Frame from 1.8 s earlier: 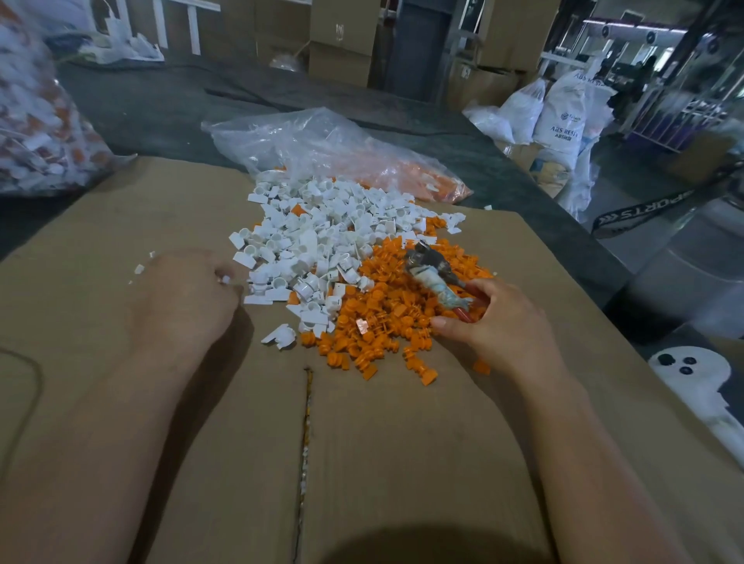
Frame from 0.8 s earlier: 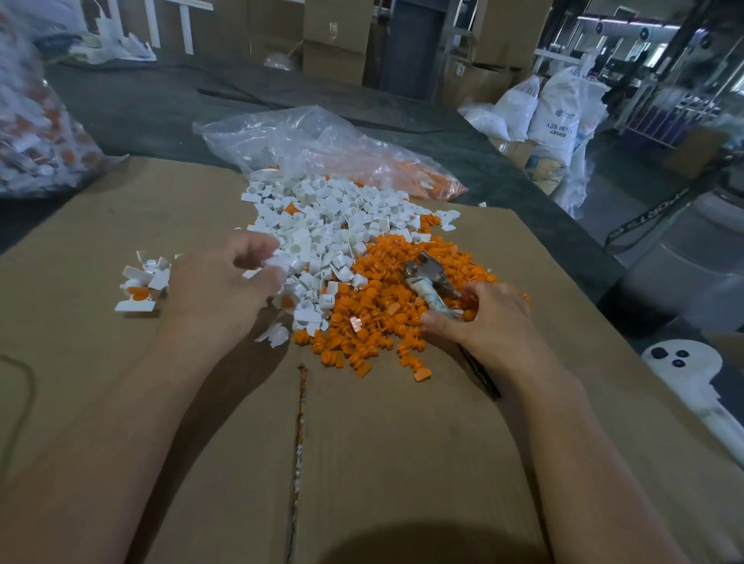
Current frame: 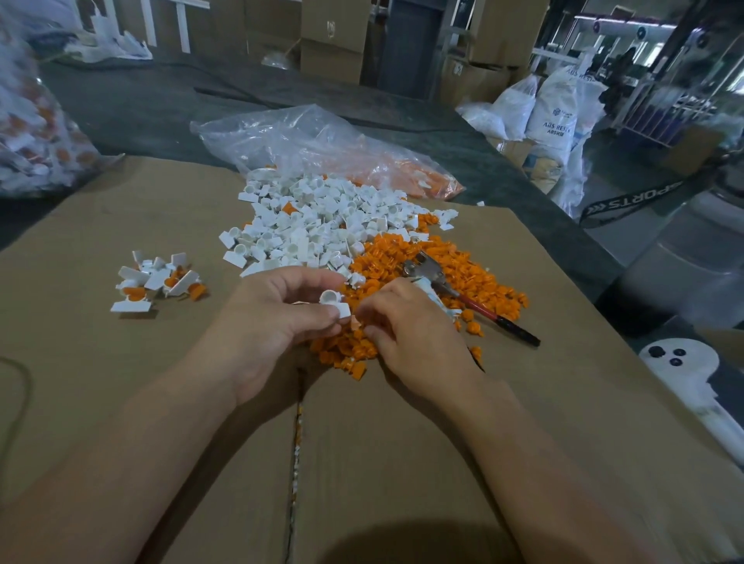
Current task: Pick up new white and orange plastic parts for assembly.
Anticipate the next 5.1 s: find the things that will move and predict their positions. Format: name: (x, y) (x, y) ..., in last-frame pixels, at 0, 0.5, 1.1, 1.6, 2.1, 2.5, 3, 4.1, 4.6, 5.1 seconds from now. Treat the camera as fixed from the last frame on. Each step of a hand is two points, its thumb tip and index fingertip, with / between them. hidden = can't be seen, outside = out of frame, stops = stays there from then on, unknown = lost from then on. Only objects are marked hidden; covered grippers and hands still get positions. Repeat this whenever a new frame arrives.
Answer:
white plastic housing: (335, 303) (334, 308) (345, 306) (352, 308) (344, 298) (339, 297) (342, 306) stops
orange plastic cap: hidden hidden (358, 301) (362, 309) (357, 306) (354, 308) (356, 316) (352, 310) (355, 314) (349, 311)
left hand: (338, 313)/(350, 285) (344, 319)/(348, 295) (352, 324)/(361, 289) (364, 317)/(365, 289) (351, 296)/(360, 278) (348, 314)/(346, 294) (356, 325)/(355, 320) (350, 318)/(344, 318) (354, 321)/(341, 317) (349, 317)/(336, 313)
right hand: (362, 318)/(352, 307) (378, 300)/(357, 273) (359, 303)/(353, 296) (360, 309)/(362, 322) (350, 312)/(353, 320) (344, 324)/(343, 282) (348, 323)/(342, 296) (349, 325)/(342, 285) (351, 322)/(342, 287) (406, 285)/(411, 263)

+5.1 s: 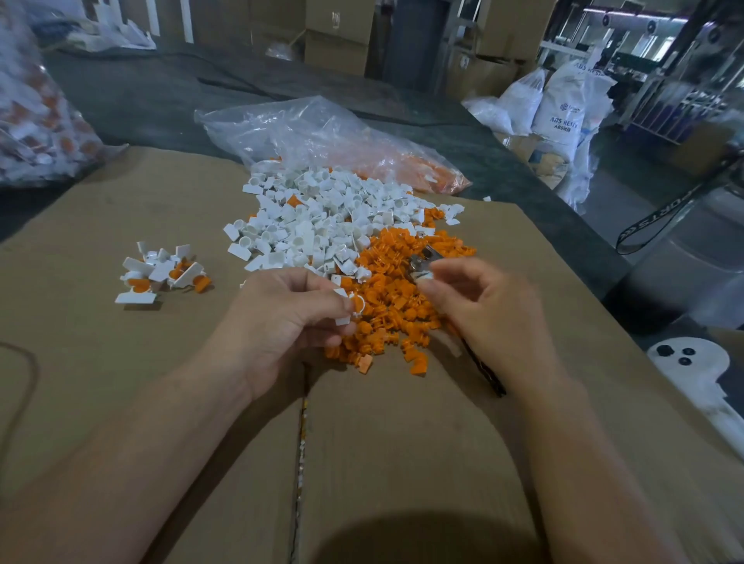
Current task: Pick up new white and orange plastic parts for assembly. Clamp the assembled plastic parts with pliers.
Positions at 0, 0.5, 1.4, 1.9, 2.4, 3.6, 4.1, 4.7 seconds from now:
red-handled pliers with cloth wrap: (448, 302) (454, 303) (442, 268) (407, 285) (393, 286) (432, 273) (446, 287) (445, 298)
white plastic housing: (345, 303) (340, 293) (317, 264) (318, 251) (316, 251) (314, 257) hidden hidden
orange plastic cap: (356, 305) (350, 296) (330, 264) (330, 249) (329, 247) (322, 250) hidden hidden
left hand: (355, 311)/(342, 307) (350, 300)/(339, 299) (333, 274)/(324, 268) (334, 254)/(328, 256) (335, 257)/(327, 257) (324, 256)/(315, 255) (198, 248)/(194, 233) (266, 269)/(274, 252)
right hand: (413, 279)/(418, 257) (442, 350)/(472, 317) (457, 293)/(451, 261) (418, 309)/(419, 262) (391, 309)/(401, 285) (411, 294)/(444, 281) (428, 309)/(471, 279) (419, 323)/(464, 294)

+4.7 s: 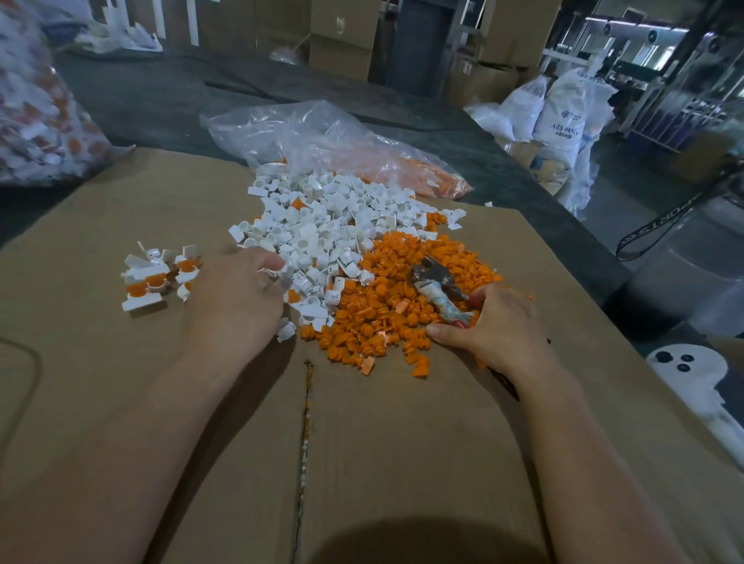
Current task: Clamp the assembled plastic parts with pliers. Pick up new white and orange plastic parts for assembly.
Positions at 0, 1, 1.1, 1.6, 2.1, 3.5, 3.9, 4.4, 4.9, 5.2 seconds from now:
white plastic housing: (272, 272) (344, 297) (345, 297) (353, 296) (361, 297) (366, 292) (357, 296) (352, 296) (354, 296) (360, 308)
orange plastic cap: hidden hidden hidden (388, 287) (375, 300) (375, 299) (371, 303) (368, 301) (367, 302) (369, 312)
left hand: (271, 271)/(279, 254) (340, 303)/(363, 283) (344, 306)/(364, 287) (362, 314)/(367, 282) (374, 321)/(372, 284) (367, 300)/(383, 276) (369, 302)/(366, 294) (366, 306)/(364, 297) (364, 299)/(362, 293) (367, 308)/(372, 308)
right hand: (422, 326)/(466, 298) (364, 309)/(361, 303) (367, 307)/(365, 306) (384, 285)/(383, 283) (371, 300)/(377, 308) (361, 311)/(363, 275) (366, 312)/(364, 275) (370, 305)/(360, 270) (370, 308)/(373, 322) (370, 313)/(378, 333)

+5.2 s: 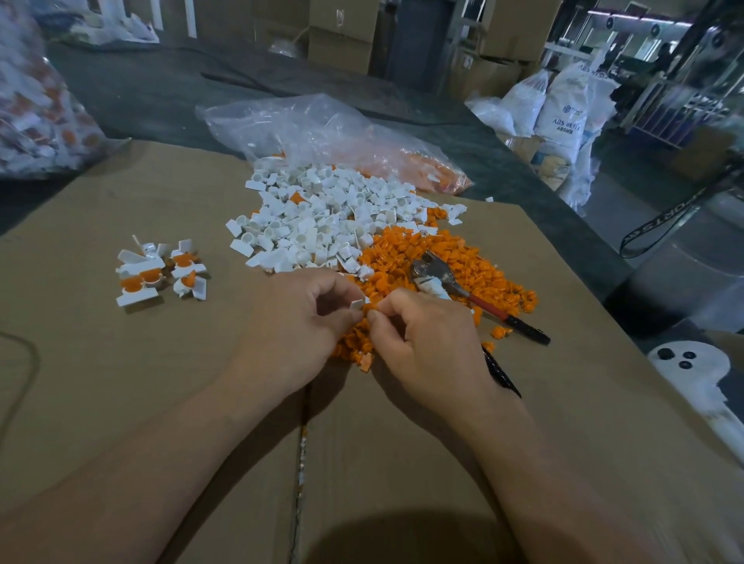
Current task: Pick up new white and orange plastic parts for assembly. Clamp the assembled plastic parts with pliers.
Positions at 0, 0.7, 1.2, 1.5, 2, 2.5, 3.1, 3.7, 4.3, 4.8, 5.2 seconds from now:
red-handled pliers with cloth wrap: (460, 297) (460, 297) (460, 297) (460, 297) (460, 297) (460, 297) (460, 297) (460, 297) (460, 297) (452, 301) (451, 258)
white plastic housing: (359, 303) (358, 299) (348, 288) (354, 283) (359, 296) (351, 295) (355, 298) (352, 299) (335, 280) (330, 272) (317, 256)
orange plastic cap: (369, 308) (370, 305) (363, 297) (370, 293) (374, 309) (367, 303) (370, 310) (367, 310) (349, 284) (344, 275) (331, 255)
left hand: (366, 304)/(371, 304) (367, 304)/(368, 302) (357, 291)/(356, 290) (369, 303)/(368, 296) (371, 315)/(375, 311) (364, 311)/(361, 312) (366, 316)/(365, 312) (364, 313)/(364, 313) (346, 291)/(345, 291) (343, 280)/(339, 280) (332, 257)/(328, 261)
right hand: (369, 309)/(377, 329) (367, 306)/(371, 329) (364, 301)/(359, 312) (369, 292)/(357, 263) (368, 304)/(362, 305) (366, 299)/(354, 309) (367, 306)/(361, 310) (363, 305)/(356, 307) (445, 286)/(468, 261) (449, 326)/(471, 307) (460, 294)/(446, 256)

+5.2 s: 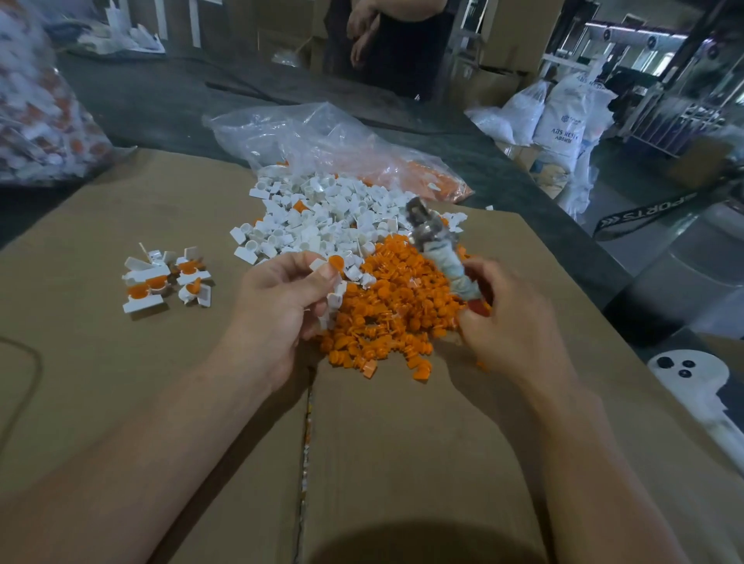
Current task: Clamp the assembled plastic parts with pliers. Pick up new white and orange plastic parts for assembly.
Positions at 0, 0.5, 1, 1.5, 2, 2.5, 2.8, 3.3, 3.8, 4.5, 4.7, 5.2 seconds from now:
red-handled pliers with cloth wrap: (453, 267) (396, 293) (391, 303) (381, 307) (399, 288) (452, 293) (450, 301) (448, 304) (461, 299) stops
white plastic housing: (322, 265) (322, 260) (321, 264) (314, 269) (324, 263) hidden hidden hidden (211, 291) stops
orange plastic cap: (336, 264) (337, 258) (336, 262) (327, 266) (333, 263) hidden hidden hidden (225, 291) stops
white plastic housing: hidden hidden hidden hidden hidden (281, 327) (281, 327) (291, 327) (330, 303) (336, 296) (343, 297) (355, 310)
orange plastic cap: hidden hidden hidden hidden hidden hidden hidden hidden hidden hidden (379, 305) (366, 316)
left hand: (335, 265)/(332, 269) (338, 260)/(331, 265) (335, 266)/(328, 270) (326, 271)/(323, 276) (326, 261)/(317, 247) (242, 281)/(248, 275) (291, 281)/(286, 290) (304, 310)/(303, 311) (329, 289)/(329, 300) (342, 307)/(339, 294) (353, 305)/(347, 295) (361, 320)/(362, 311)
right hand: (462, 302)/(448, 264) (408, 327)/(400, 282) (404, 336)/(400, 326) (393, 336)/(399, 332) (393, 314)/(400, 287) (429, 312)/(463, 278) (424, 316)/(465, 286) (418, 322)/(459, 286) (352, 354)/(359, 336) (370, 325)/(367, 314) (381, 307)/(371, 285) (365, 315)/(360, 312)

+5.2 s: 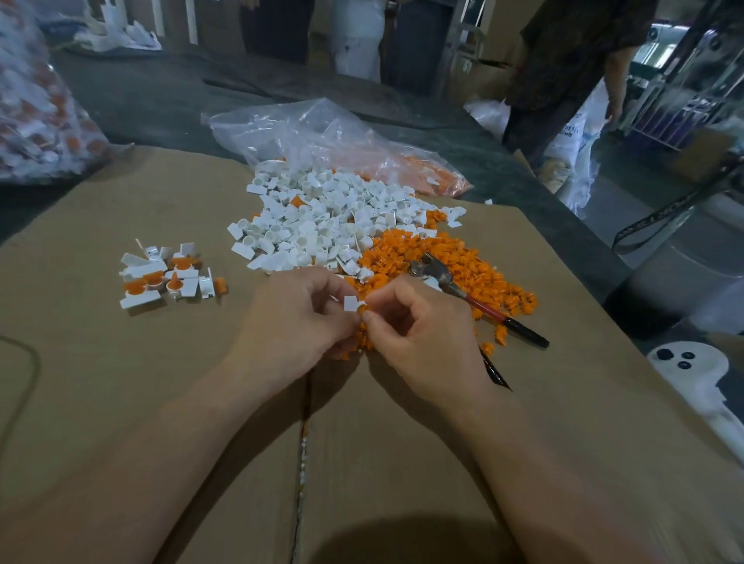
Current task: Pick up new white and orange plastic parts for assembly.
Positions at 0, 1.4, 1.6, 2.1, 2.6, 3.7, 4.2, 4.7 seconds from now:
left hand: (358, 314)/(359, 305) (360, 312)/(355, 310) (356, 314)/(353, 312) (357, 318)/(356, 316) (359, 322)/(354, 319) (360, 319)/(351, 315) (359, 320)/(355, 320) (359, 318)/(357, 317)
right hand: (362, 309)/(357, 306) (354, 328)/(352, 294) (356, 330)/(351, 286) (358, 321)/(353, 282) (358, 323)/(349, 290) (353, 324)/(351, 302) (360, 323)/(349, 293) (359, 324)/(349, 289)

